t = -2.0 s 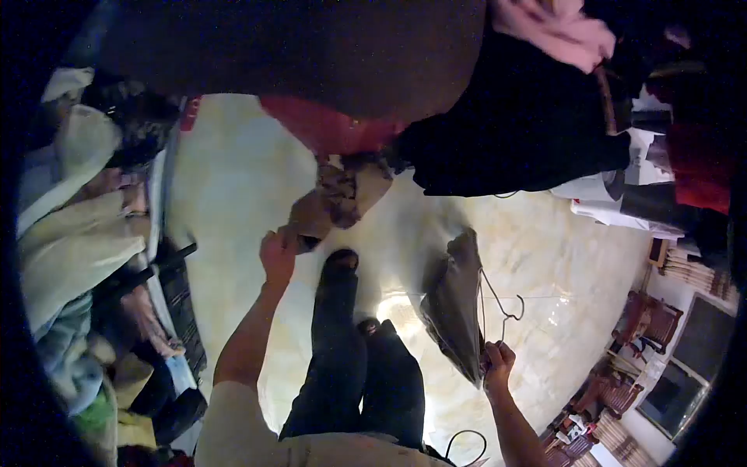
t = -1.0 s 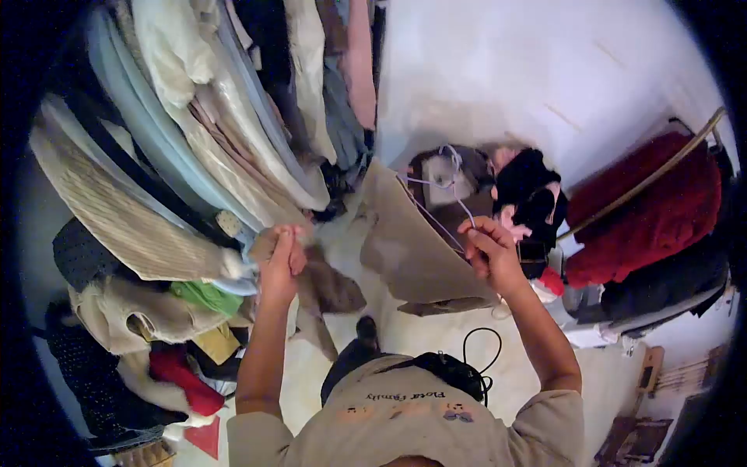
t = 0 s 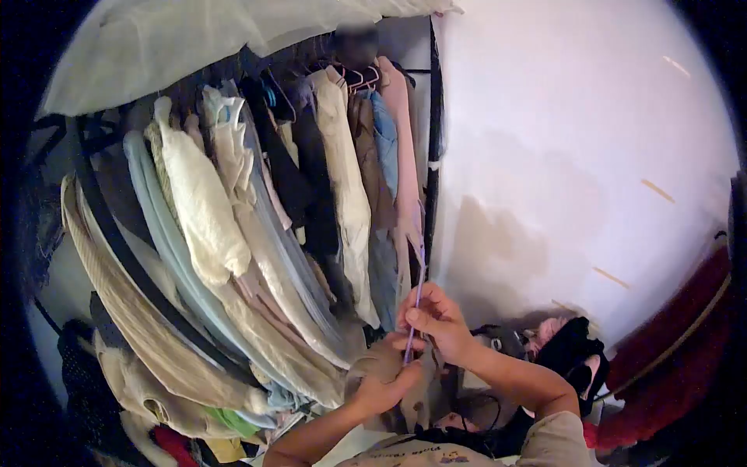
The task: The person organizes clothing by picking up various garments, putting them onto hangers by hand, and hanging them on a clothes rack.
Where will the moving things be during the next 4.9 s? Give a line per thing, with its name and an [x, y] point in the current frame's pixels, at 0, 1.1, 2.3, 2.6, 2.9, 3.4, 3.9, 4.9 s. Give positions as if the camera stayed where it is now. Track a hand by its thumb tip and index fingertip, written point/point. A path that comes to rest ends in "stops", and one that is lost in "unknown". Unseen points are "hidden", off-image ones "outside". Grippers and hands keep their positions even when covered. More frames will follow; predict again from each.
beige sweater on purple hanger: [418, 379] [365, 243] [395, 212] [393, 213] [389, 212] [379, 221] [356, 249] [380, 235]
brown top: [373, 374] [277, 303] [328, 224] [323, 226] [324, 228] [312, 241] [286, 297] [321, 277]
pink garment: [400, 152] [400, 152] [355, 116] [352, 117] [399, 121] stops
blue jeans: [385, 140] [385, 140] [347, 136] [385, 131] stops
cream garment: [345, 187] [345, 187] [345, 187] [345, 187] [345, 187] [327, 136] [347, 140] [333, 131]
left hand: [419, 364]/[420, 350] [326, 297]/[332, 281] [355, 238]/[357, 228] [354, 243]/[358, 232] [358, 246]/[361, 233] [342, 254]/[339, 239] [318, 314]/[325, 298] [367, 272]/[364, 275]
right hand: [412, 313]/[410, 307] [360, 127]/[377, 112] [352, 137]/[354, 118] [366, 138]/[364, 126] [380, 141]/[376, 128] [351, 159]/[348, 137] [369, 141]/[365, 131] [340, 145]/[343, 125]

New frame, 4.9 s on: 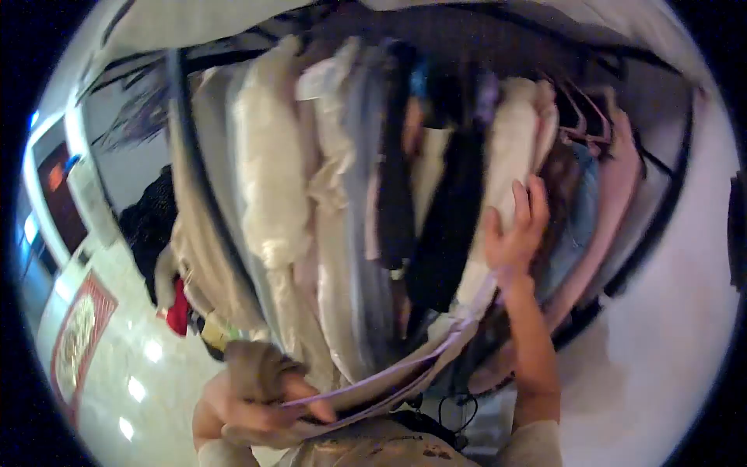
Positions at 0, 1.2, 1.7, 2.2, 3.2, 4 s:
beige sweater on purple hanger: [391, 391] [172, 362] [220, 357] [398, 342] [483, 330] [562, 295]
brown top: [257, 371] [122, 375] [145, 355] [232, 301] [320, 295] [514, 198]
pink garment: [613, 210] [613, 210] [613, 210] [613, 210] [613, 210] [597, 214]
blue jeans: [581, 204] [581, 204] [581, 204] [576, 206] [525, 180] [600, 187]
cream garment: [504, 181] [500, 166] stops
left hand: [297, 418]/[315, 409] [129, 416]/[136, 390] [172, 360]/[189, 347] [292, 342]/[324, 333] [407, 330]/[431, 314] [544, 229]/[542, 217]
right hand: [499, 207]/[516, 183] [222, 261]/[210, 250] [221, 285]/[204, 275] [550, 241]/[569, 227] [521, 205]/[509, 185] [557, 217]/[533, 206]

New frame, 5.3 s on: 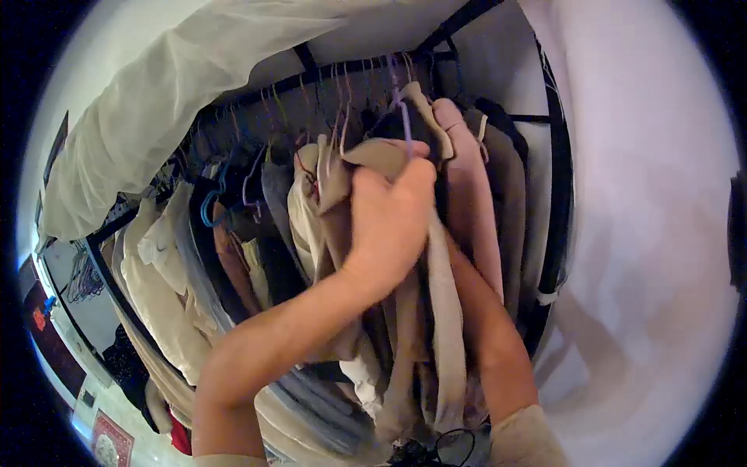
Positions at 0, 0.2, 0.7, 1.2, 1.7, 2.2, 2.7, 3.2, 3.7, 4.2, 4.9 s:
beige sweater on purple hanger: [441, 304] [391, 260] [365, 257] [416, 244] [470, 215] [451, 220] [452, 253] [406, 288] [419, 272] [420, 402] [420, 402]
brown top: [356, 251] [332, 287] [270, 264] [327, 265] [391, 250] [380, 247] [388, 287] [330, 439] outside outside outside
pink garment: [473, 204] [491, 203] [507, 207] [485, 199] [494, 194] [494, 198] [485, 210] [475, 383] stops
left hand: [421, 164]/[423, 158] [319, 112]/[324, 131] [302, 122]/[293, 143] [364, 128]/[369, 133] [413, 88]/[407, 100] [399, 82]/[393, 90] [400, 107]/[391, 132] [313, 385]/[329, 380] [289, 451]/[300, 457] outside outside
right hand: [404, 163]/[391, 164] [412, 151]/[408, 147] [404, 149]/[417, 138] [380, 127]/[376, 125] [442, 149]/[427, 144] [417, 137]/[405, 132] [423, 201]/[413, 193] [431, 336]/[432, 300] [432, 350]/[442, 320] outside outside

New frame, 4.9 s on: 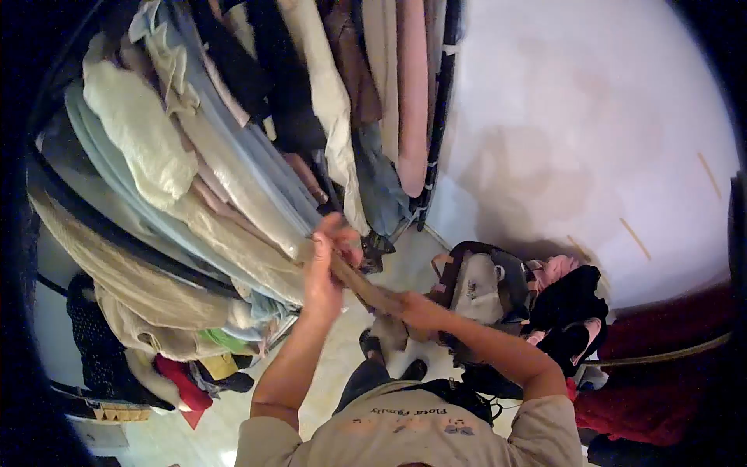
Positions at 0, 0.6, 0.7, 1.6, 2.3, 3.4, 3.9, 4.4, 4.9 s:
brown top: [371, 298] [337, 298] [339, 298] [372, 323] [362, 360] [151, 396] [180, 423] [159, 414] [167, 414]
left hand: [315, 236]/[341, 219] [274, 286]/[284, 278] [274, 278]/[283, 272] [347, 282]/[336, 269] [328, 351]/[337, 332] [117, 388]/[115, 382] [143, 436]/[137, 419] unknown
right hand: [386, 312]/[383, 306] [382, 242]/[376, 236] [392, 235]/[391, 224] [399, 337]/[400, 326] [395, 370]/[390, 357] [150, 363]/[146, 348] [151, 386]/[158, 386] [132, 380]/[137, 373] [142, 382]/[153, 377]

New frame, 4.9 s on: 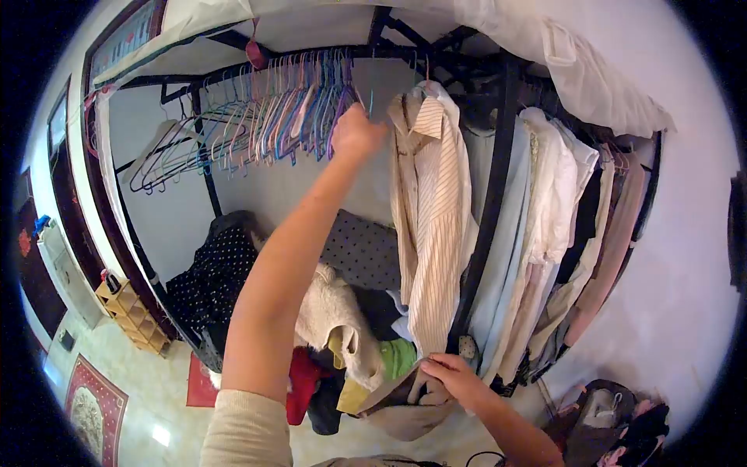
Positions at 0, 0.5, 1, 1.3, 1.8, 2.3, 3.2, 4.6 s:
brown top: [409, 406] [406, 414] [410, 408] [406, 405] [409, 408] [417, 399] [376, 268] [378, 271]
teal hanger: [372, 99] [370, 105] [371, 108] [364, 106] [351, 101] [365, 101] [348, 100] [378, 119]
left hand: [373, 128]/[361, 120] [373, 135]/[366, 130] [381, 143]/[372, 130] [374, 131]/[360, 128] [356, 115]/[349, 127] [370, 111]/[367, 123] [350, 108]/[338, 120] [385, 131]/[377, 124]
right hand: [426, 363]/[422, 366] [410, 371]/[406, 376] [414, 371]/[409, 375] [414, 370]/[410, 374] [417, 369]/[413, 374] [420, 357]/[420, 360] [359, 126]/[360, 119] [371, 127]/[362, 123]

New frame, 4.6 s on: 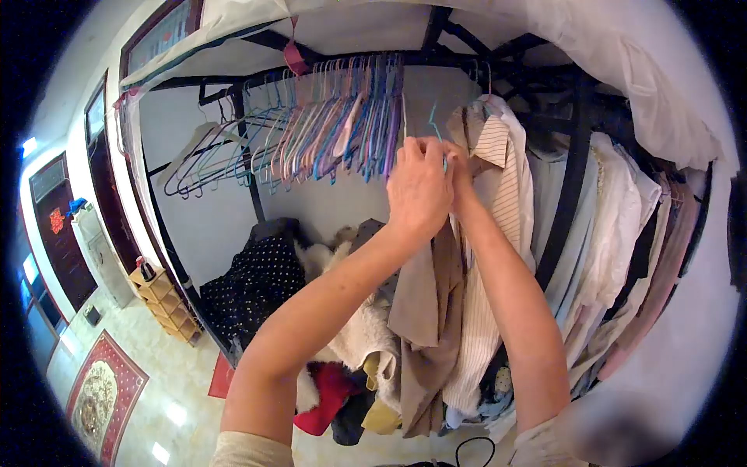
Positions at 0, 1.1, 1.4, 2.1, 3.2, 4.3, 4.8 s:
brown top: [426, 309] [475, 375] [489, 385] [556, 444] [585, 417] [610, 418] [664, 345]
teal hanger: [440, 142] [421, 356] [465, 384] [543, 389] [615, 371] [637, 367] [680, 334]
left hand: [448, 158]/[438, 148] [284, 432]/[328, 416] [344, 466]/[360, 441] [453, 358]/[471, 363] [536, 399]/[534, 392] [601, 388]/[601, 386] [655, 378]/[659, 364]
right hand: [430, 148]/[419, 142] [484, 276]/[489, 286] [502, 298]/[518, 313] [587, 382]/[589, 379] [641, 384]/[642, 387] [677, 361]/[676, 361] [660, 360]/[657, 357]

